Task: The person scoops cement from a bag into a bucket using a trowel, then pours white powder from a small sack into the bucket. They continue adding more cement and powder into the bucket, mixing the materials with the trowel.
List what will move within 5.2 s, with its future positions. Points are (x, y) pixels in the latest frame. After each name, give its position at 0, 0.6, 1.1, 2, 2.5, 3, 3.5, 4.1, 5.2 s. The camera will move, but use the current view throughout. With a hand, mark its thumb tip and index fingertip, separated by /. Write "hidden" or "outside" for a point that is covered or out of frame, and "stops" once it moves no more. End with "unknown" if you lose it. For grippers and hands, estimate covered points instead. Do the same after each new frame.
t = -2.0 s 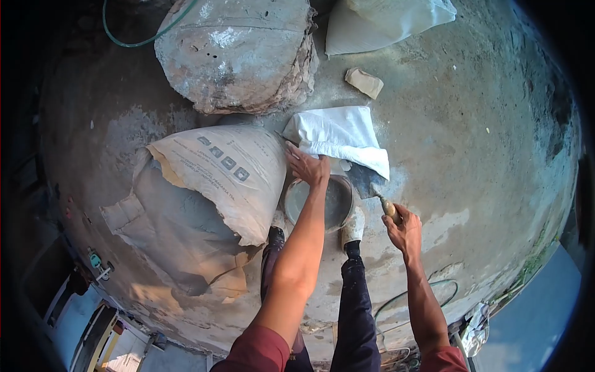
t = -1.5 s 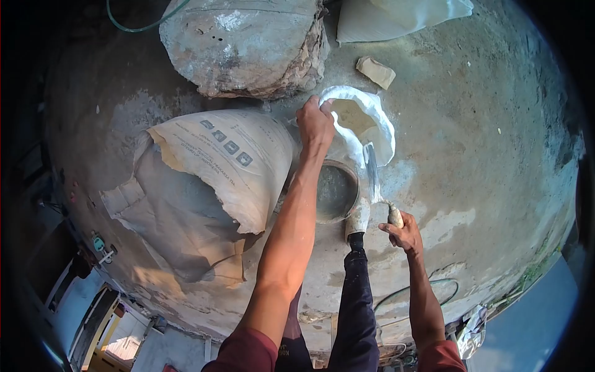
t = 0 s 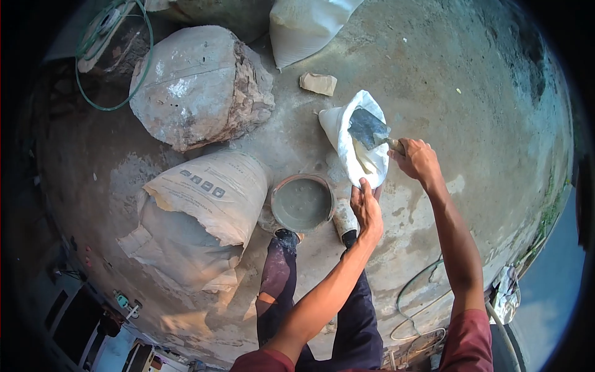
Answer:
metal trowel with wooden handle: (375, 133) (394, 163) (447, 170) (409, 174) (422, 182) (416, 176) (375, 165) (372, 174) (356, 166)
small white powder sack: (353, 139) (356, 148) (361, 120) (368, 151) (368, 167) (362, 163) (360, 160) (365, 155) (351, 148)
left hand: (362, 175)/(362, 168) (368, 190)/(370, 188) (352, 131)/(356, 133) (353, 192)/(356, 193) (369, 164)/(345, 167) (351, 151)/(359, 130) (355, 151)/(368, 130) (367, 172)/(379, 150) (356, 169)/(365, 146)
right hand: (391, 151)/(402, 150) (411, 189)/(413, 181) (453, 206)/(456, 198) (385, 192)/(388, 201) (392, 207)/(396, 209) (408, 216)/(418, 215) (382, 178)/(381, 183) (375, 184)/(379, 186) (353, 168)/(357, 167)

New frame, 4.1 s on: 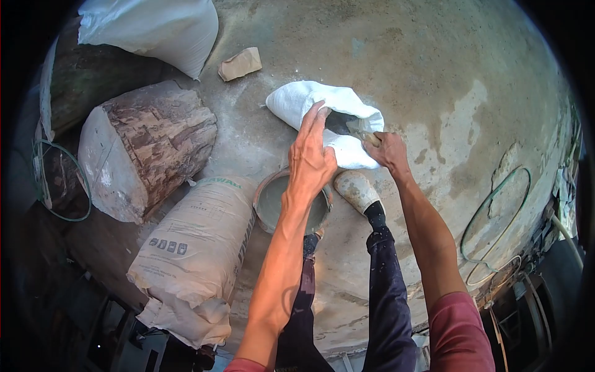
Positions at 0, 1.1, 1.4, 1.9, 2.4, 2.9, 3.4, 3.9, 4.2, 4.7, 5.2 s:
metal trowel with wooden handle: (357, 130) (331, 131) (322, 130) (319, 120) (324, 120) (327, 124) (324, 127) (347, 171) (327, 214) (308, 218) (311, 228)
small white powder sack: (325, 116) (307, 115) (304, 115) (300, 115) (304, 116) (309, 118) (306, 118) (303, 106) (295, 115) stops
left hand: (324, 145)/(325, 105) (310, 148)/(303, 110) (304, 155)/(297, 120) (282, 144)/(272, 107) (260, 139)/(255, 97) (248, 133)/(250, 92) (247, 138)/(251, 98) (257, 134)/(251, 101) (227, 231)/(213, 212) (287, 331)/(278, 320) (298, 338)/(281, 323)
right hand: (366, 143)/(375, 141) (328, 135)/(335, 130) (317, 132)/(325, 129) (316, 125)/(323, 117) (345, 136)/(355, 121) (359, 143)/(368, 131) (359, 149)/(367, 136) (390, 196)/(396, 180) (359, 235)/(365, 221) (325, 238)/(338, 227) (322, 240)/(339, 234)

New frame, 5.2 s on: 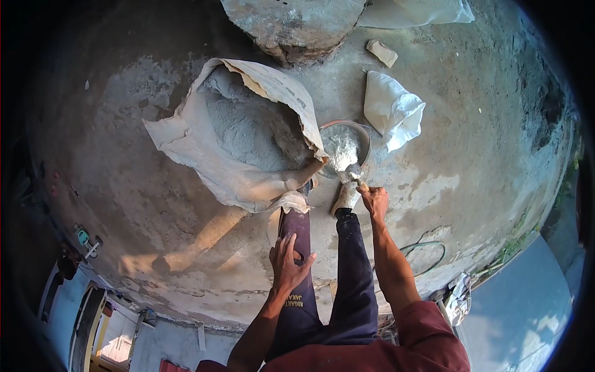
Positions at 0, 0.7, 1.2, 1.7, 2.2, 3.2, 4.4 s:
metal trowel with wooden handle: (353, 173) (364, 190) (274, 167) (275, 141) (264, 137) (256, 149) (377, 177)
left hand: (312, 253)/(294, 234) (317, 244)/(298, 232) (315, 233)/(296, 223) (314, 230)/(295, 221) (311, 231)/(293, 224) (320, 238)/(301, 232) (335, 256)/(315, 246)
right hand: (360, 184)/(368, 189) (392, 225)/(393, 234) (298, 183)/(307, 181) (273, 150)/(284, 143) (265, 144)/(273, 136) (294, 177)/(298, 160) (389, 214)/(395, 199)

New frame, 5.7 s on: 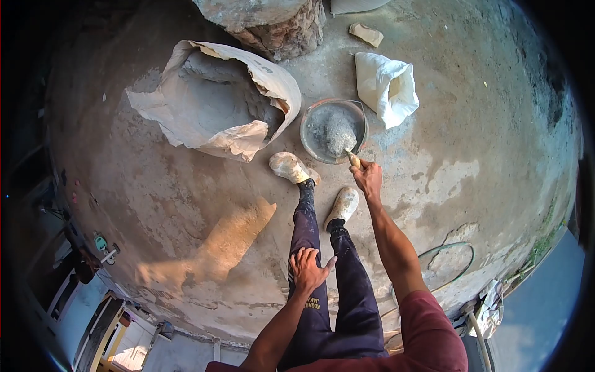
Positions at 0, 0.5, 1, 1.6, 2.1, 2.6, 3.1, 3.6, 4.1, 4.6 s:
metal trowel with wooden handle: (346, 146) (348, 152) (340, 156) (205, 98) (249, 116) (257, 118) (224, 110) (212, 103) (211, 102) (231, 102)
left hand: (334, 258)/(316, 248) (334, 257)/(316, 247) (333, 243)/(311, 231) (316, 207)/(292, 197) (303, 201)/(282, 197) (305, 195)/(282, 192) (319, 204)/(294, 196) (318, 209)/(294, 201) (323, 214)/(298, 202) (325, 217)/(300, 205)
right hand: (353, 165)/(357, 159) (354, 170)/(359, 166) (360, 174)/(361, 185) (242, 99)/(250, 93) (257, 123)/(265, 114) (256, 115)/(266, 112) (239, 123)/(246, 113) (239, 116)/(247, 103) (241, 120)/(251, 106) (275, 128)/(280, 107)

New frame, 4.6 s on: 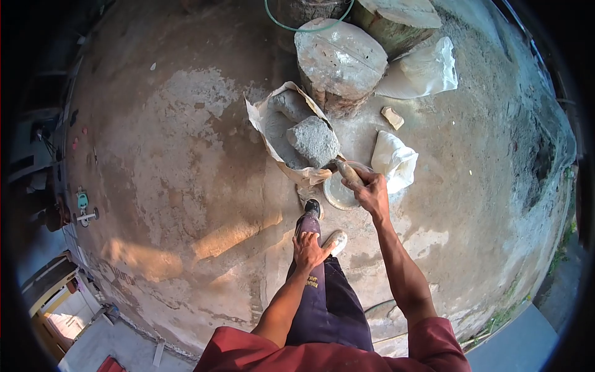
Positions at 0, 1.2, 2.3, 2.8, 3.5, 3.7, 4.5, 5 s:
metal trowel with wooden handle: (324, 151) (350, 197) (345, 200) (323, 153) hidden hidden hidden (316, 149)
small white powder sack: (394, 161) (394, 161) (394, 161) (394, 161) (396, 165) (403, 165) (424, 171) (446, 218)
left hand: (335, 243)/(316, 231) (331, 266)/(315, 254) (334, 244)/(320, 231) (332, 231)/(326, 218) (390, 181)/(372, 176) (396, 175)/(388, 176) (416, 173)/(409, 177) (440, 246)/(454, 238)
right hand: (346, 178)/(349, 166) (354, 210)/(358, 207) (357, 215)/(353, 223) (351, 182)/(354, 175) (405, 191)/(404, 187) (407, 214)/(400, 216) (441, 185)/(448, 183) (462, 242)/(466, 236)

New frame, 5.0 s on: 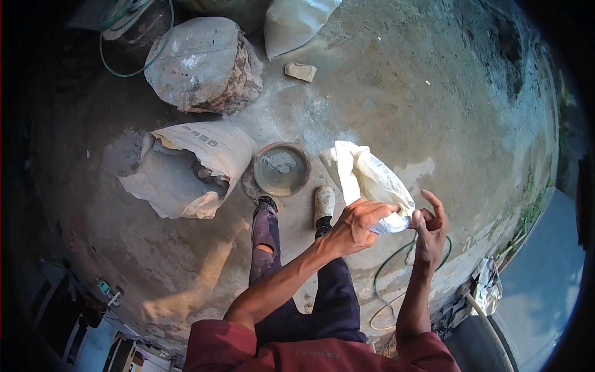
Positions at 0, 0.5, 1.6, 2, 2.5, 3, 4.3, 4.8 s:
small white powder sack: (370, 184) (358, 222) (314, 202) (311, 194) (322, 186) (312, 175) (299, 164) (299, 159)
left hand: (376, 223)/(393, 207) (367, 279)/(380, 254) (288, 177)/(279, 166) (258, 209)/(255, 204) (311, 211)/(327, 208) (313, 211)/(324, 215) (301, 208)/(311, 205) (296, 203)/(307, 208)
right hand: (412, 206)/(422, 189) (383, 207)/(377, 202) (346, 217)/(344, 217) (340, 233)/(341, 232) (335, 232)/(332, 235) (342, 203)/(337, 190) (296, 142)/(297, 133) (289, 111)/(293, 118)

